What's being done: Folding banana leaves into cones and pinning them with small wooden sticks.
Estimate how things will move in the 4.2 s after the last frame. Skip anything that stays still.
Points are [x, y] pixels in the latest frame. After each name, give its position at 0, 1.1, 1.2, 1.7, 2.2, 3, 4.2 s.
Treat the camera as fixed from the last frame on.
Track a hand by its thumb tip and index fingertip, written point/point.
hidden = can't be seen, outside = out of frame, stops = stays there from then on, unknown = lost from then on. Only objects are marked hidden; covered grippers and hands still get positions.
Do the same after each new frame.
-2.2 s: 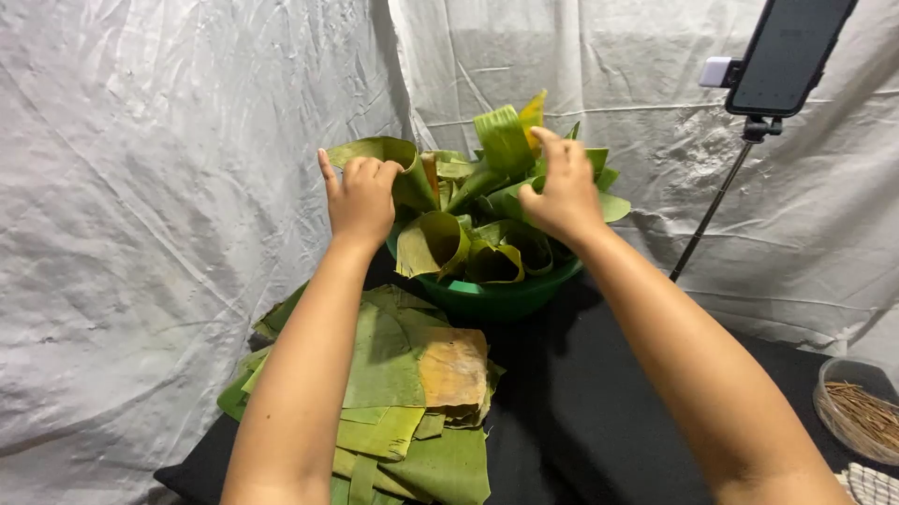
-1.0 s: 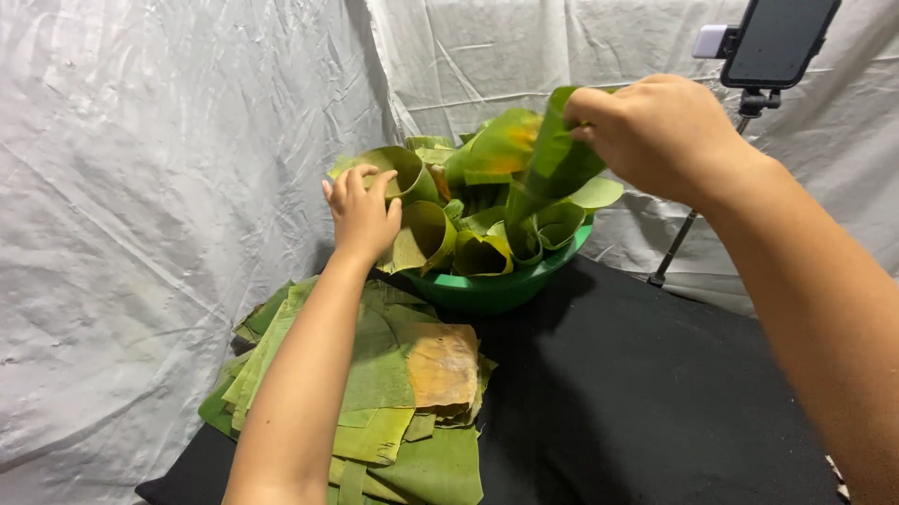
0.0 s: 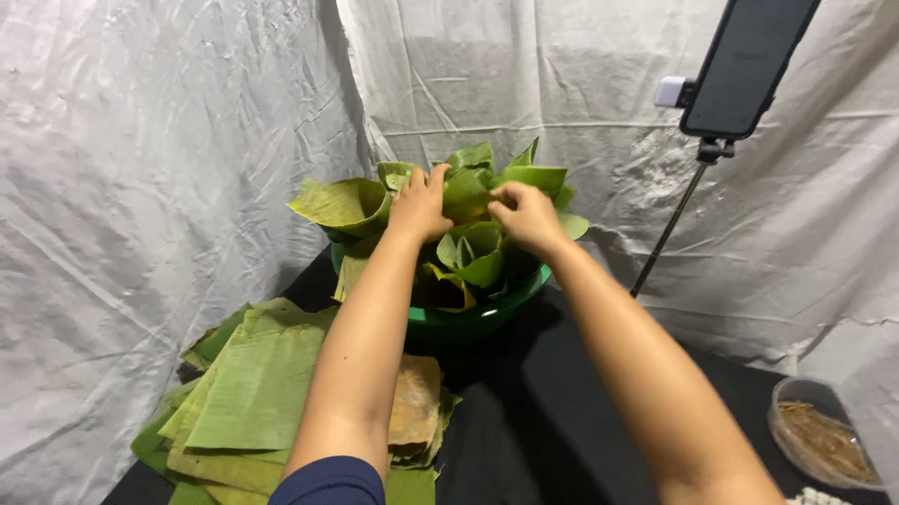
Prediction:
torn banana leaf sheet: [412, 487] [412, 487] [412, 487] [412, 487] [386, 473] [395, 425] outside
green banana leaf cone: [473, 255] [477, 276] stops
yellow-orange banana leaf cone: [465, 199] [370, 283] [374, 273] stops
left hand: [448, 224]/[444, 167] [376, 311]/[339, 281] [368, 307]/[309, 275] [363, 447]/[348, 394] [347, 497]/[352, 443] [364, 472]/[363, 423] outside/[614, 486]
right hand: [491, 209]/[490, 200] [504, 306]/[485, 282] [500, 295]/[491, 276] [482, 358]/[465, 321] [432, 435]/[428, 422] [424, 384]/[416, 371] outside/[758, 462]

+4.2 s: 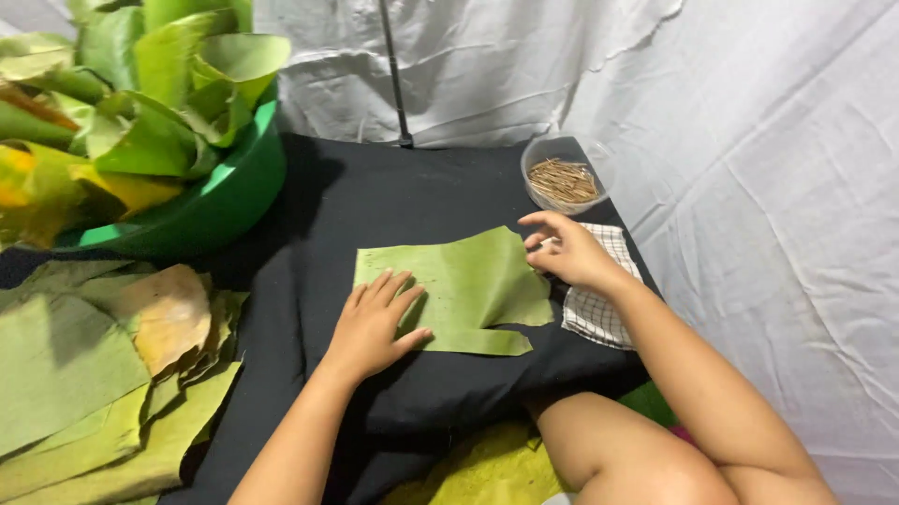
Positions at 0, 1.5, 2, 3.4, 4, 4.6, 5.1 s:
torn banana leaf sheet: [449, 292] [434, 272] [429, 273] [442, 287] stops
left hand: [424, 334]/[419, 290] [427, 321]/[429, 300] [439, 316]/[438, 308] [581, 301]/[580, 268] [622, 301]/[622, 276] [621, 309]/[625, 277] [624, 301]/[618, 279]
right hand: [531, 263]/[524, 220] [453, 311]/[447, 292] [450, 299]/[452, 298] [694, 194]/[698, 192] [764, 209]/[761, 213] [785, 205]/[790, 208] [772, 201]/[774, 211]

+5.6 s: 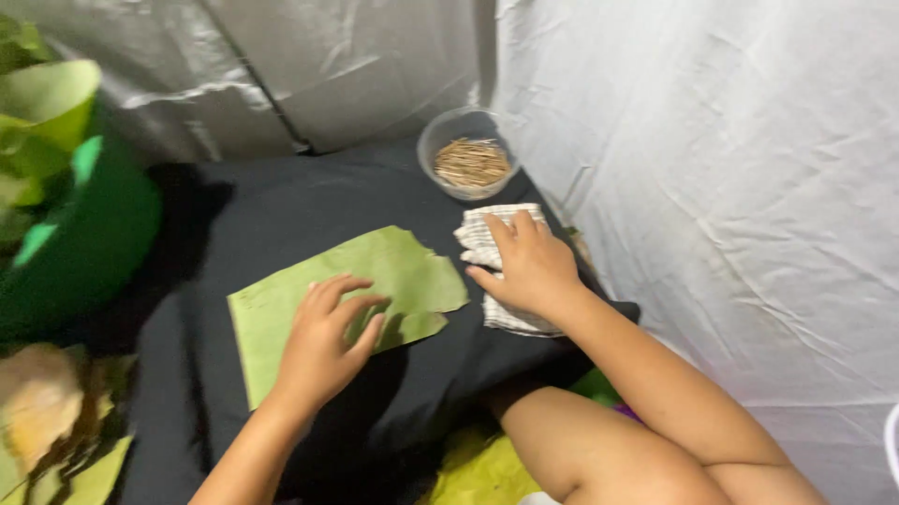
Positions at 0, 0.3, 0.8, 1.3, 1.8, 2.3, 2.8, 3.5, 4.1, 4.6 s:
torn banana leaf sheet: [346, 297] [346, 297] [342, 309] [298, 332] [322, 320] [327, 307] [333, 291] [303, 323] [345, 323] [352, 305]
white checkered cloth: [503, 267] [475, 285] [189, 375] [271, 331] [366, 297] [404, 293] [404, 293] [404, 293] [469, 277] [204, 421]
left hand: [381, 319]/[384, 301] [222, 386]/[219, 355] [224, 400]/[219, 378] [213, 399]/[214, 384] [221, 396]/[218, 382] [248, 410]/[241, 369] [208, 368]/[219, 354] [160, 352]/[132, 334] [250, 392]/[233, 359] [275, 425]/[236, 395]
right hand: [476, 272]/[492, 217] [471, 249]/[471, 220] [190, 376]/[182, 327] [291, 332]/[295, 278] [432, 274]/[406, 256] [453, 299]/[429, 274] [441, 321]/[426, 278] [394, 250]/[398, 266] [499, 262]/[477, 230] [248, 394]/[231, 352]

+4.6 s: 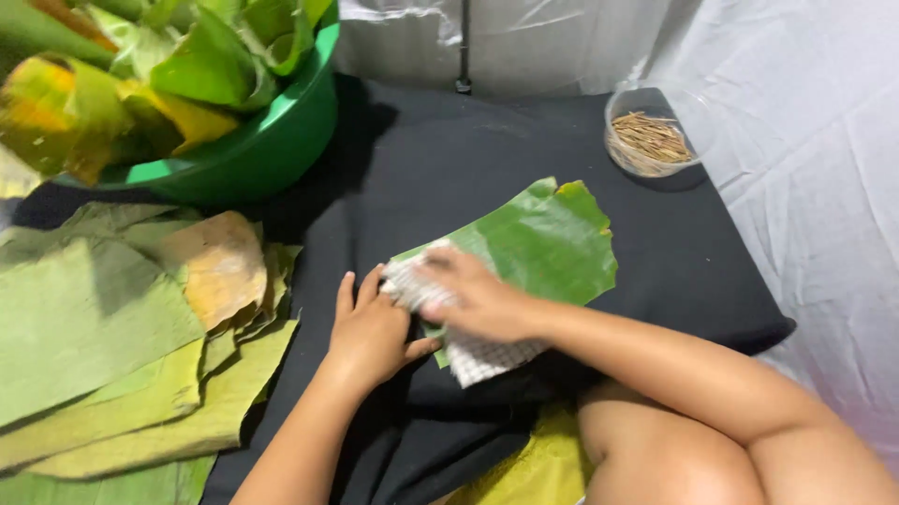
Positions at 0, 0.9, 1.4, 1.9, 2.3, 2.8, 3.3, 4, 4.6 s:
torn banana leaf sheet: [513, 255] [470, 293] [481, 287] [496, 278] [487, 266] [487, 236] [489, 267] [495, 261] [480, 259]
white checkered cloth: [457, 320] [523, 261] [599, 238] [692, 247] stops
left hand: [434, 348]/[395, 312] [422, 357]/[391, 286] [425, 355]/[388, 286] [414, 311]/[397, 258] [380, 269]/[395, 260] [384, 287]/[393, 288] [421, 331]/[414, 260] [417, 297]/[420, 280] [424, 310]/[416, 266]
right hand: [432, 312]/[417, 269] [475, 266]/[470, 230] [560, 239]/[547, 202] [584, 236]/[582, 198] [572, 228]/[566, 183] [613, 225]/[591, 203] [564, 230]/[563, 183] [594, 178]/[581, 186] [576, 188]/[565, 212]

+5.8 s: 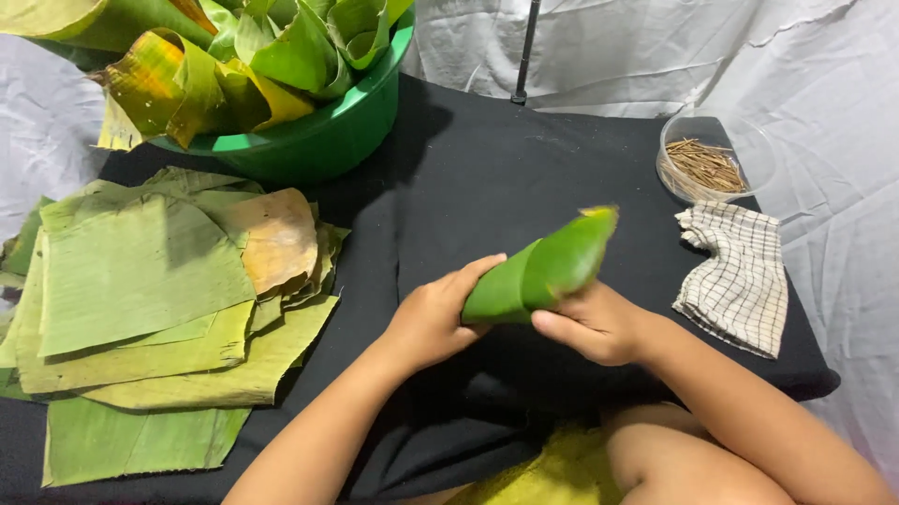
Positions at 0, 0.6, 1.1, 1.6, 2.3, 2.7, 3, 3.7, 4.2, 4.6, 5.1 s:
torn banana leaf sheet: [537, 274] [502, 288] [493, 310] [515, 296] [533, 310] [521, 309] [531, 302] [524, 271] [527, 315] [519, 343] [510, 308]
left hand: [483, 326]/[500, 255] [472, 284]/[498, 336] [475, 276]/[510, 331] [488, 329]/[496, 320] [484, 296]/[508, 322] [488, 301]/[507, 324] [493, 300]/[514, 330] [487, 320]/[483, 244] [481, 373]/[477, 251] [484, 310]/[477, 314] [458, 287]/[466, 288]
right hand: [557, 322]/[525, 313] [586, 249]/[575, 236] [514, 341]/[491, 246] [535, 328]/[498, 246] [562, 291]/[541, 233] [540, 304]/[518, 233] [556, 310]/[529, 255] [560, 228]/[557, 233] [537, 319]/[504, 310] [557, 280]/[548, 242] [603, 234]/[620, 204]

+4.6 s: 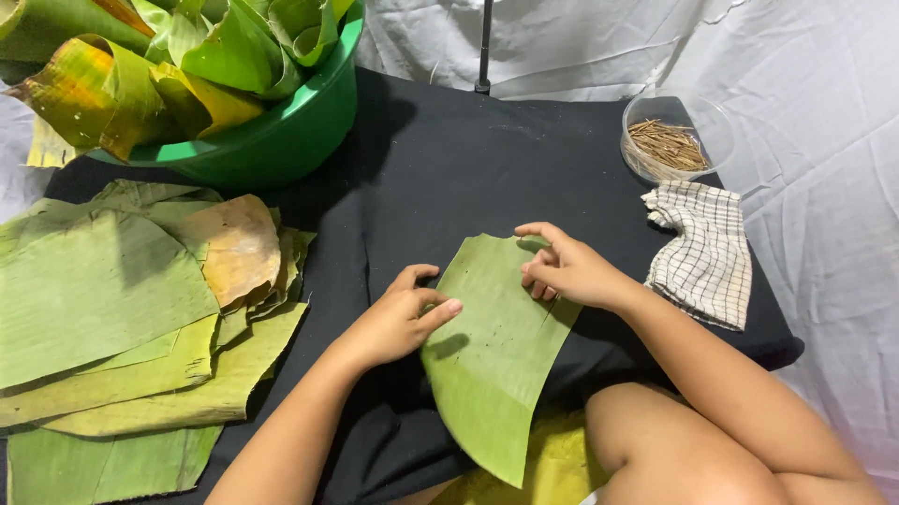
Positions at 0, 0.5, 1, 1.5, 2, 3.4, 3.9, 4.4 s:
torn banana leaf sheet: [494, 337] [484, 302] [448, 251] [485, 293] [497, 293] [490, 312] stops
left hand: [455, 306]/[451, 310] [429, 285]/[436, 285] [399, 255]/[354, 229] [314, 235]/[394, 217] [442, 286]/[406, 228] [455, 313]/[444, 277] [456, 312]/[453, 282] [436, 298]/[451, 268]
right hand: [529, 270]/[518, 232] [571, 220]/[587, 189] [504, 279]/[494, 239] [555, 271]/[529, 253] [547, 215]/[532, 224] [505, 294]/[489, 260] [520, 251]/[511, 248] [568, 216]/[553, 238]

